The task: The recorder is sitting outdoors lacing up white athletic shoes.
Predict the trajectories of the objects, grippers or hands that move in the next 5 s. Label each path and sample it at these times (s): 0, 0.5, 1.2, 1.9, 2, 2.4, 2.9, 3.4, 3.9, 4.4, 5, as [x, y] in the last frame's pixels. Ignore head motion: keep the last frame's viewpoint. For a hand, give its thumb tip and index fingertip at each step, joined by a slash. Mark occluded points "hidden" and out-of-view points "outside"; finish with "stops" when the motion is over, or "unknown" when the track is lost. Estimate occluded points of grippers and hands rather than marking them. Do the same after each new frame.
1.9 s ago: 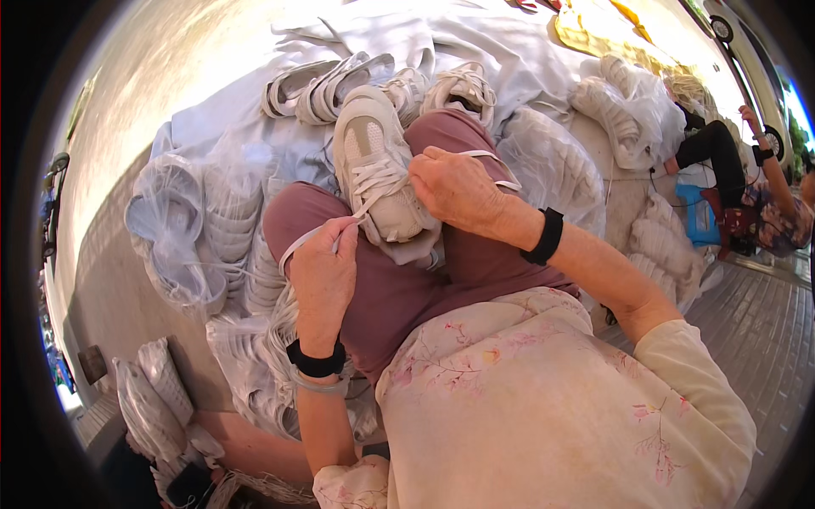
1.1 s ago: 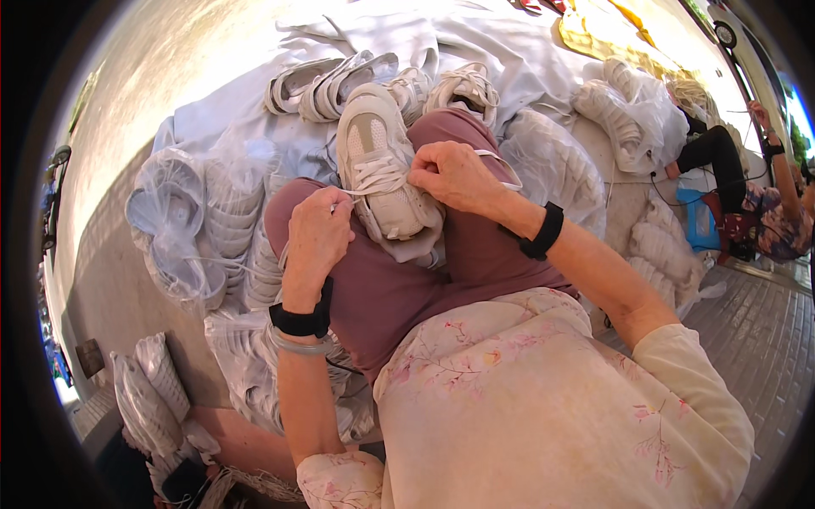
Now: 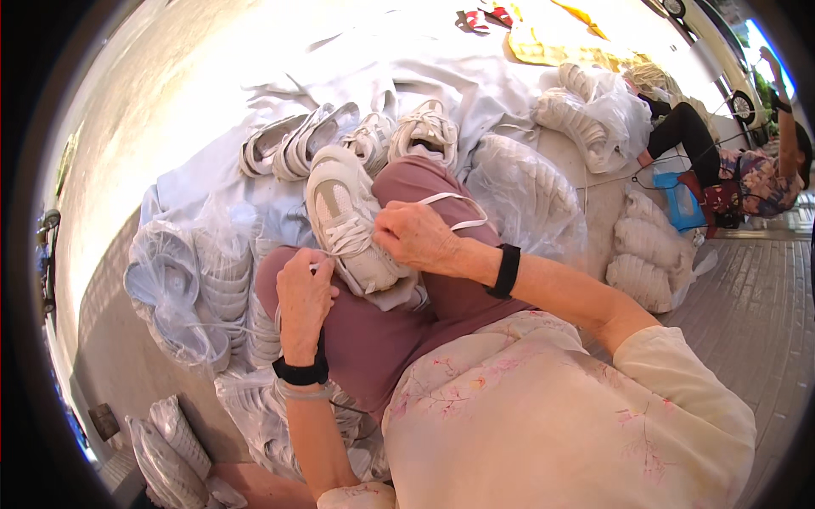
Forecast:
white flat shoelace: [349, 242] [343, 244] [342, 235] [350, 240] [350, 241] [352, 242] [343, 233] [345, 223] [359, 253] [364, 253] [393, 268]
left hand: [330, 258]/[329, 265] [337, 292]/[316, 271] [329, 273]/[320, 256] [346, 274]/[337, 265] [349, 273]/[337, 262] [349, 271]/[333, 261] [324, 267]/[319, 260] [326, 263]/[316, 262] [349, 303]/[354, 302] [382, 291]/[399, 306] [478, 358]/[482, 361]
right hand: [377, 233]/[386, 233] [368, 272]/[368, 248] [378, 248]/[373, 229] [387, 252]/[381, 241] [386, 249]/[381, 240] [362, 300]/[360, 293] [346, 272]/[340, 258] [333, 268]/[330, 255] [383, 387]/[388, 383] [435, 295]/[438, 316] [443, 295]/[446, 309]

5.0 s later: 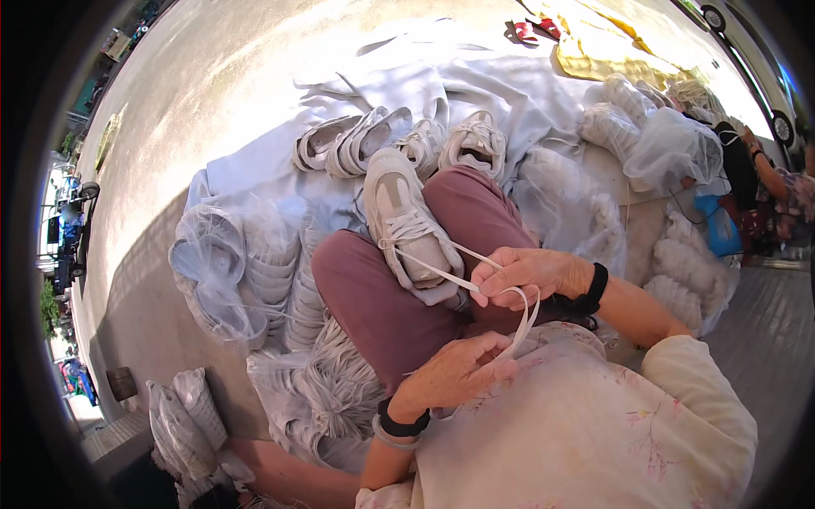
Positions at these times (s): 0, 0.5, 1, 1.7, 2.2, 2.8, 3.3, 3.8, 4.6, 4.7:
white flat shoelace: [439, 261] [418, 264] [400, 254] [416, 258] [416, 249] [417, 248] [410, 251] [403, 258] [413, 238] [411, 241]
left hand: [507, 353]/[510, 358] [413, 270]/[429, 276] [422, 279]/[434, 288] [473, 309]/[475, 324] [389, 250]/[385, 241] [387, 249]/[384, 256] [397, 259]/[399, 266] [397, 286]/[411, 298] [209, 469]/[188, 452] [210, 475]/[189, 458]
right hand: [482, 290]/[483, 304] [472, 333]/[476, 327] [425, 246]/[426, 237] [418, 283]/[423, 299] [427, 288]/[429, 301] [457, 275]/[460, 289] [425, 337]/[427, 328] [441, 321]/[438, 312] [681, 97]/[666, 95] [679, 100]/[661, 96]

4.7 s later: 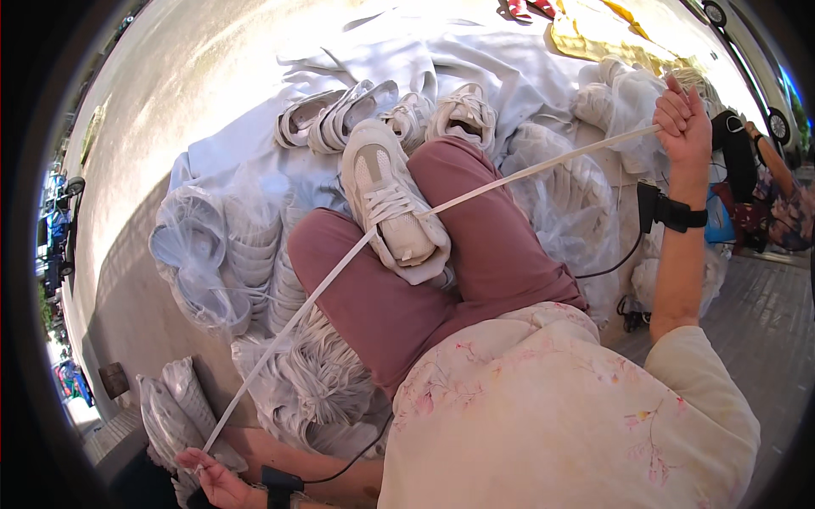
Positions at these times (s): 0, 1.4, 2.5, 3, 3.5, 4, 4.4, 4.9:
left hand: [200, 468]/[178, 451] [358, 280]/[354, 263] [379, 237]/[375, 247] [377, 235]/[370, 243] [379, 237]/[371, 242] [385, 236]/[378, 241] [385, 239]/[382, 240] [389, 230]/[386, 225]
right hand: [686, 83]/[668, 77] [417, 243]/[427, 267] [414, 249]/[427, 274] [414, 250]/[429, 275] [416, 251]/[434, 274] stops

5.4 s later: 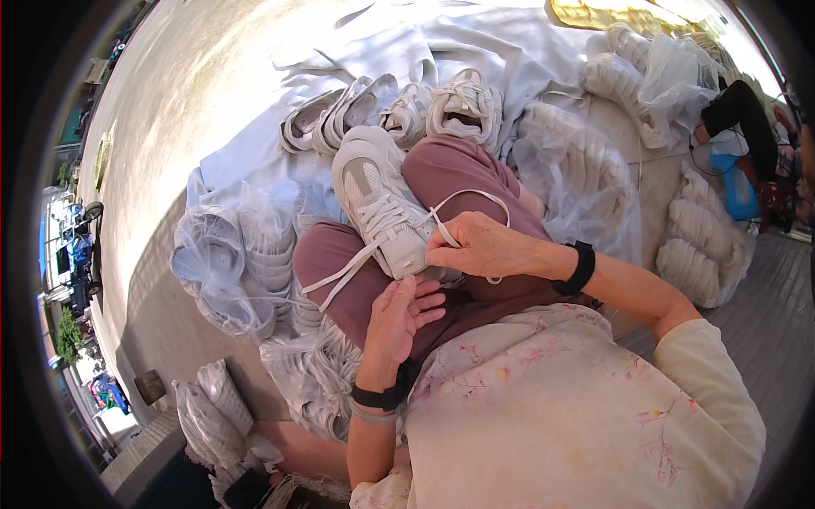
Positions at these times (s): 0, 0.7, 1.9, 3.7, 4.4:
white flat shoelace: [392, 227] [386, 223] [417, 229] [396, 219] [390, 217]
left hand: [408, 276]/[424, 276] [408, 260]/[424, 255] [545, 315]/[530, 320] [395, 247]/[390, 242] [409, 262]/[423, 258]
right hand: [432, 259]/[436, 262] [416, 240]/[418, 231] [504, 232]/[498, 244] [452, 219]/[448, 217] [417, 221]/[415, 219]

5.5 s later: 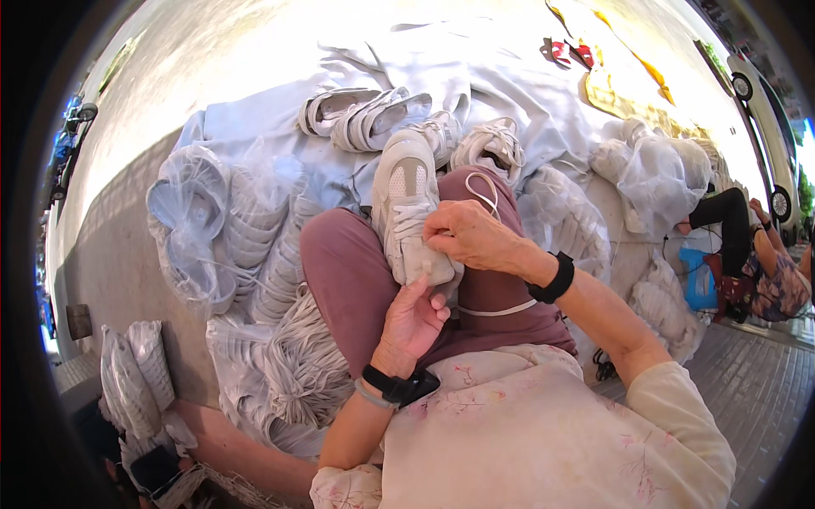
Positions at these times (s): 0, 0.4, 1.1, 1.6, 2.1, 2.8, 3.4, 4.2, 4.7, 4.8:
white flat shoelace: [414, 223] [410, 220] [411, 224] [407, 224] [412, 221] [412, 241] [417, 237] [419, 236] [407, 226] [406, 224]
left hand: [420, 275]/[430, 266] [414, 270]/[427, 260] [427, 264]/[433, 263] [430, 263]/[435, 262] [435, 260]/[443, 263] [361, 274]/[381, 278] [174, 373]/[178, 357] [172, 379]/[173, 358] [387, 254]/[384, 242] [390, 251]/[387, 240]
right hand: [434, 242]/[434, 239] [430, 240]/[434, 235] [433, 236]/[426, 232] [424, 241]/[422, 235] [424, 237]/[426, 231] [414, 391]/[407, 377] [459, 252]/[457, 228] [476, 249]/[479, 244] [430, 240]/[434, 239] [433, 243]/[434, 239]

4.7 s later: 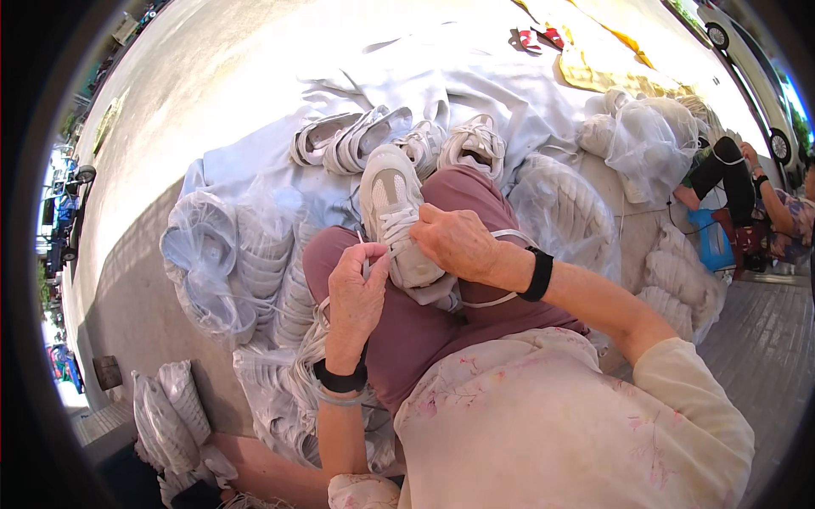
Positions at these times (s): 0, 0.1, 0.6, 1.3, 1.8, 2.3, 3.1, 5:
left hand: [383, 260]/[379, 250] [387, 257]/[382, 248] [387, 253]/[381, 243] [390, 251]/[386, 240] [411, 250]/[411, 237] [412, 250]/[413, 233] [400, 233]/[398, 225] [391, 254]/[385, 251]
right hand: [422, 241]/[426, 240] [426, 244]/[426, 240] [426, 246]/[426, 242] [427, 241]/[424, 239] [434, 243]/[428, 241] [433, 249]/[428, 248] [420, 238]/[411, 232] [432, 243]/[437, 240]

